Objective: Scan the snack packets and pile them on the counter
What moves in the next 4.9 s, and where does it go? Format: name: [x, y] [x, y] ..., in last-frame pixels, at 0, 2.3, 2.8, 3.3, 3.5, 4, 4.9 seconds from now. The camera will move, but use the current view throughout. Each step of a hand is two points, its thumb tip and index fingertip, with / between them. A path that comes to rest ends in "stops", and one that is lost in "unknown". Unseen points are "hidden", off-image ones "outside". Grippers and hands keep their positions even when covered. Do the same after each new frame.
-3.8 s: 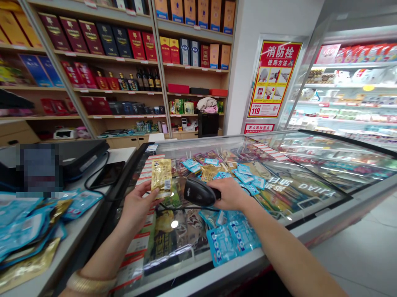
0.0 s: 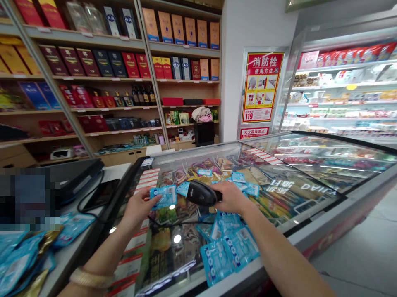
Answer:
black barcode scanner: [203, 194] [210, 191] [218, 181] [227, 171] [226, 171] [207, 190] [203, 195]
blue snack packet: [184, 189] [184, 189] [184, 189] [186, 187] [185, 188] [169, 193] [170, 196]
right hand: [212, 204]/[206, 197] [215, 201]/[211, 195] [224, 192]/[218, 185] [231, 183]/[229, 177] [230, 183]/[227, 178] [216, 199]/[212, 195] [212, 207]/[208, 200]

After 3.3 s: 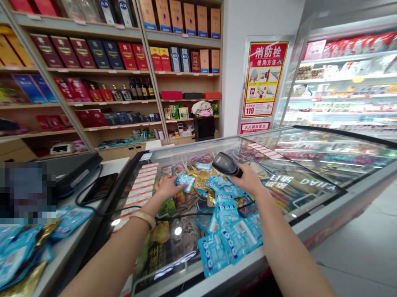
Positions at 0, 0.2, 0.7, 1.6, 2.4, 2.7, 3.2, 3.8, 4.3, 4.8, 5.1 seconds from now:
black barcode scanner: [226, 165] [225, 166] [205, 184] [202, 189] [213, 180] [213, 181] [214, 180] [226, 165] [225, 165] [215, 172] [203, 187]
blue snack packet: [185, 181] [183, 182] [167, 187] [168, 190] outside outside outside hidden hidden hidden hidden
blue snack packet: [213, 254] [213, 254] [213, 254] [213, 254] [213, 254] [213, 254] [213, 254] [213, 254] [211, 251] [176, 202] [168, 200]
left hand: [186, 185]/[179, 179] [184, 186]/[177, 179] [165, 188]/[163, 185] [165, 192]/[164, 189] outside unknown
right hand: [230, 177]/[228, 171] [229, 177]/[226, 172] [214, 193]/[210, 189] [211, 201]/[207, 194] [218, 190]/[214, 185] [217, 191]/[214, 186] [218, 191]/[214, 186] [230, 177]/[226, 170] [229, 177]/[228, 173] [222, 184]/[218, 178] [212, 198]/[207, 193]

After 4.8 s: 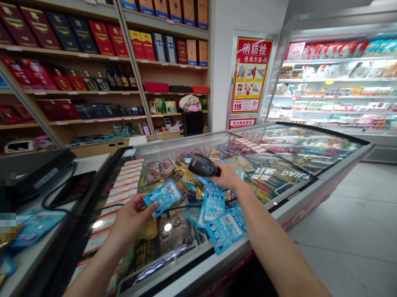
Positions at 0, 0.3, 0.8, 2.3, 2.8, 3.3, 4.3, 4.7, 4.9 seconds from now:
black barcode scanner: [203, 167] [191, 181] [186, 188] [200, 177] [200, 176] [205, 165] [208, 163] [195, 178] [189, 187]
blue snack packet: [163, 198] [154, 196] [153, 197] hidden hidden hidden hidden hidden hidden
blue snack packet: [225, 231] [225, 231] [225, 231] [225, 231] [225, 231] [225, 231] [175, 196] [152, 190] [152, 190]
left hand: [163, 203]/[155, 201] [153, 198]/[149, 194] [151, 197]/[147, 194] unknown
right hand: [210, 178]/[206, 172] [200, 191]/[195, 187] [196, 197]/[192, 191] [205, 187]/[202, 184] [206, 186]/[201, 181] [211, 177]/[207, 171] [214, 174]/[209, 166] [203, 187]/[199, 181] [198, 196]/[192, 187]

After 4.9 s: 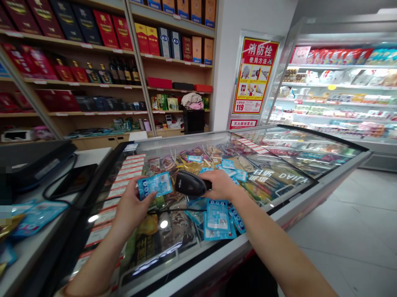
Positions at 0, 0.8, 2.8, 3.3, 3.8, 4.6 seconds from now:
black barcode scanner: [192, 184] [190, 186] [203, 177] [208, 165] [226, 164] [215, 177]
blue snack packet: [218, 219] [218, 219] [218, 219] [218, 219] [216, 208] [148, 210]
blue snack packet: [238, 219] [238, 219] [238, 219] [238, 219] [246, 210] [182, 214]
right hand: [201, 193]/[194, 184] [200, 194]/[195, 188] [207, 185]/[202, 180] [215, 176]/[212, 171] [233, 176]/[229, 170] [222, 186]/[218, 179]

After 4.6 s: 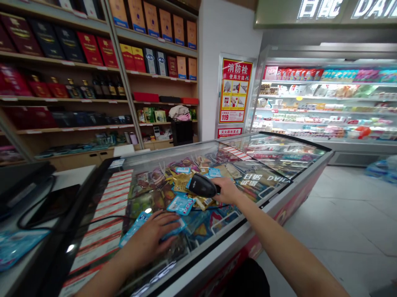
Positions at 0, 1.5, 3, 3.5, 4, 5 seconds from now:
black barcode scanner: [203, 186] [169, 211] [180, 210] [180, 211] [180, 210] [183, 199]
blue snack packet: [138, 227] [122, 205] outside outside hidden hidden
blue snack packet: [172, 227] [136, 252] [136, 252] [136, 252] [136, 252] [139, 247]
left hand: [173, 237]/[184, 228] [131, 209]/[126, 206] outside outside unknown
right hand: [210, 195]/[205, 188] [180, 219]/[174, 211] [189, 212]/[179, 206] [189, 212]/[179, 205] [189, 213]/[180, 205] [190, 206]/[184, 197]

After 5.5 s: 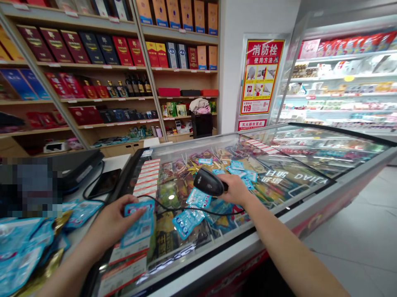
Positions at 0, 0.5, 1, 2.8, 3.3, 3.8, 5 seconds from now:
black barcode scanner: [210, 183] [202, 196] [200, 200] [207, 194] stops
blue snack packet: [138, 221] [158, 198] [159, 199] outside outside hidden hidden
left hand: [149, 209]/[142, 207] [156, 197]/[152, 193] [157, 198]/[153, 194] outside outside outside unknown
right hand: [215, 192]/[211, 182] [213, 203]/[205, 195] [211, 207]/[204, 199] [216, 199]/[207, 192] stops

